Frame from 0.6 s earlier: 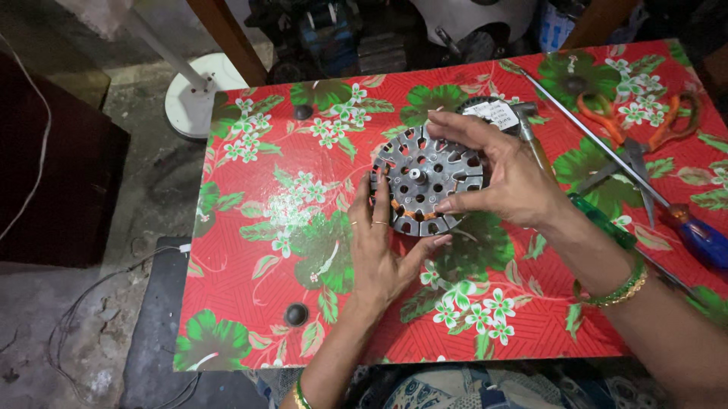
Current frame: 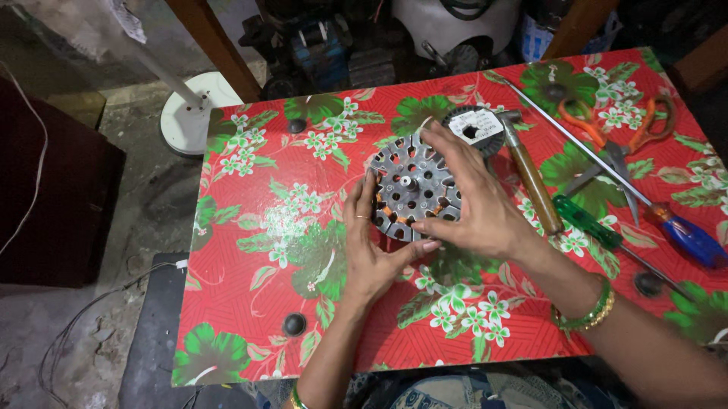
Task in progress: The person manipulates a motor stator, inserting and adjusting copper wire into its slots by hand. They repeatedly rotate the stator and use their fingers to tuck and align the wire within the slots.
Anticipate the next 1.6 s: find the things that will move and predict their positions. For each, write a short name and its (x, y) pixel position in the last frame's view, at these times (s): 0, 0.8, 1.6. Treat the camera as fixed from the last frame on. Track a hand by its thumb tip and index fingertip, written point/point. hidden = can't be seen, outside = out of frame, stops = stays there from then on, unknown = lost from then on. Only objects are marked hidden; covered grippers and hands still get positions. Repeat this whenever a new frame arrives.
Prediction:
left hand: (435, 248)/(368, 174) (430, 241)/(373, 183) (477, 263)/(485, 220)
right hand: (416, 227)/(426, 131) (464, 205)/(472, 142) (504, 208)/(503, 196)

